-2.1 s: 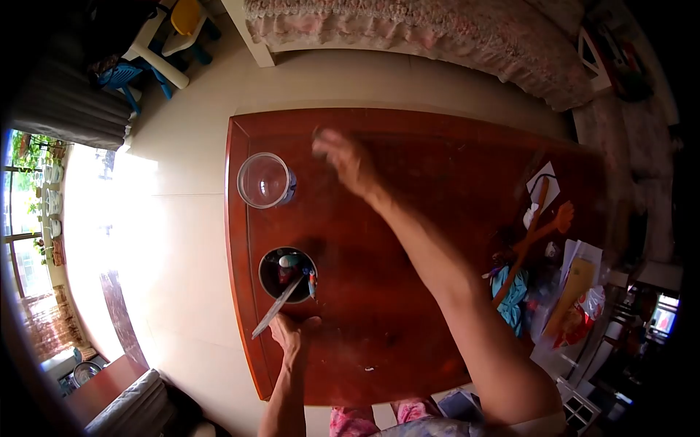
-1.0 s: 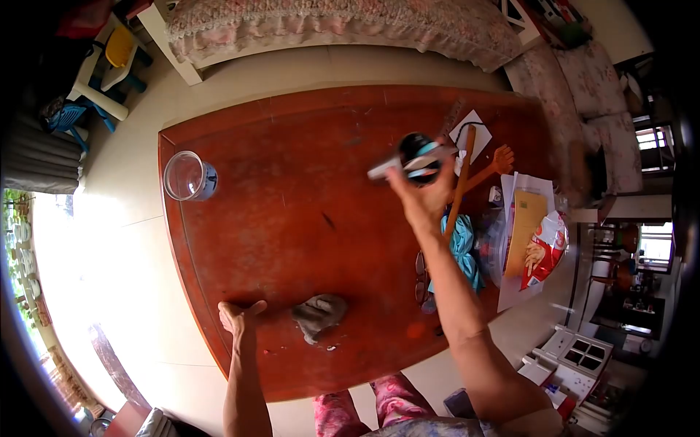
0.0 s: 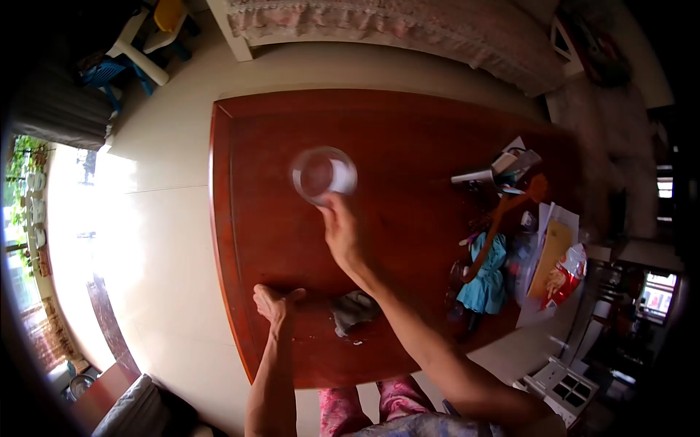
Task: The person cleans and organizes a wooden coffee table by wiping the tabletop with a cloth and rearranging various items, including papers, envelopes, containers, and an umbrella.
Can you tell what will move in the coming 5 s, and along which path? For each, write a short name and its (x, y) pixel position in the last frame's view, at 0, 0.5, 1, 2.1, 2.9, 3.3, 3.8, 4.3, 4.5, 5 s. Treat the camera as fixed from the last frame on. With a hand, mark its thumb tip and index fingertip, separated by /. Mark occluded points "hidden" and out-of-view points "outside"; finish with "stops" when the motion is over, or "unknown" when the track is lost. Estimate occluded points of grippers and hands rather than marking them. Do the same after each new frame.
gray cleaning cloth: (352, 312) (352, 312) (351, 212) (314, 99) (227, 259) (266, 215) (282, 343) (290, 395) (327, 353) (321, 399)
clear plastic jar with blue label: (325, 177) (450, 210) stops
left hand: (303, 294)/(268, 291) (301, 292)/(269, 289) (236, 268)/(234, 276) (237, 271)/(236, 277) (207, 292)/(218, 296) (227, 395)/(240, 399) (275, 423)/(288, 425) outside outside outside
right hand: (325, 206)/(326, 197) (413, 270)/(432, 246) (364, 214)/(361, 198) (306, 101)/(312, 86) (237, 271)/(222, 268) (268, 232)/(256, 221) (296, 344)/(282, 347) (301, 401)/(288, 394) (339, 359)/(327, 360) (335, 402)/(324, 403)

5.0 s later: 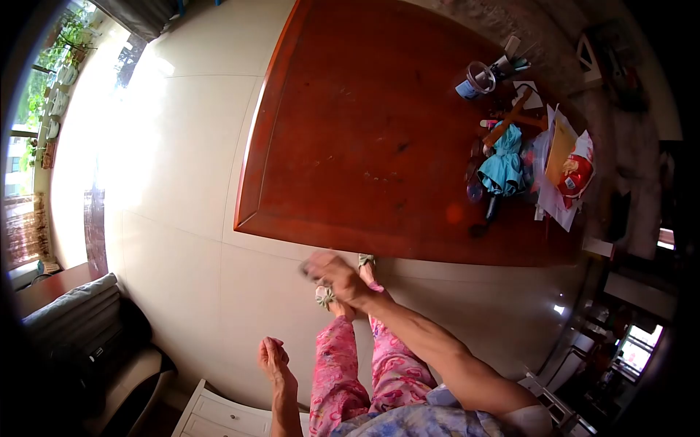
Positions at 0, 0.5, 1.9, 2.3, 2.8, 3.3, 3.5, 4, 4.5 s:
gray cleaning cloth: (312, 269) (297, 255) (357, 208) (335, 178) (354, 256) (336, 174) (264, 254) (262, 200) (268, 84)
left hand: (265, 338)/(278, 348) (262, 346)/(274, 357) (270, 350)/(282, 361) (265, 352)/(272, 356) (267, 347)/(277, 345) (274, 340)/(276, 333) (267, 330)/(269, 323) (287, 331)/(282, 319) (302, 322)/(295, 316)
right hand: (331, 270)/(318, 262) (317, 262)/(306, 252) (339, 216)/(362, 183) (334, 189)/(327, 174) (361, 269)/(349, 264) (347, 192)/(335, 184) (282, 263)/(267, 256) (280, 211)/(267, 209) (275, 97)/(266, 94)

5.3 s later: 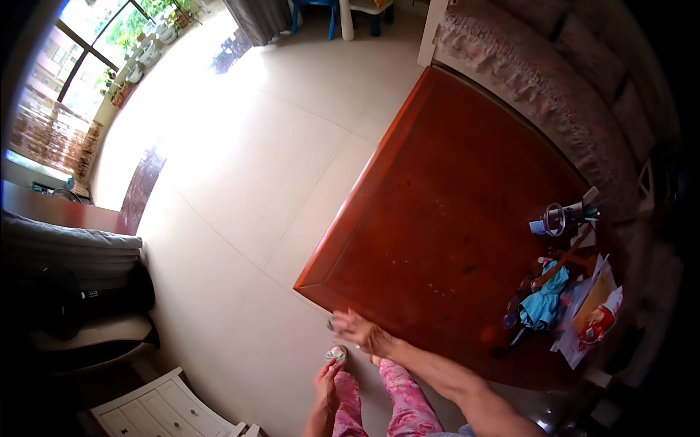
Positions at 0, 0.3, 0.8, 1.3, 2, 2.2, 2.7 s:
gray cleaning cloth: (337, 324) (488, 321) (347, 314) (493, 378) outside outside outside
left hand: (332, 367)/(333, 359) (308, 375)/(309, 369) (264, 389)/(268, 384) (244, 408)/(246, 402) outside outside outside
right hand: (356, 331)/(340, 326) (475, 324)/(478, 310) (351, 330)/(341, 317) (489, 388)/(495, 382) outside outside outside

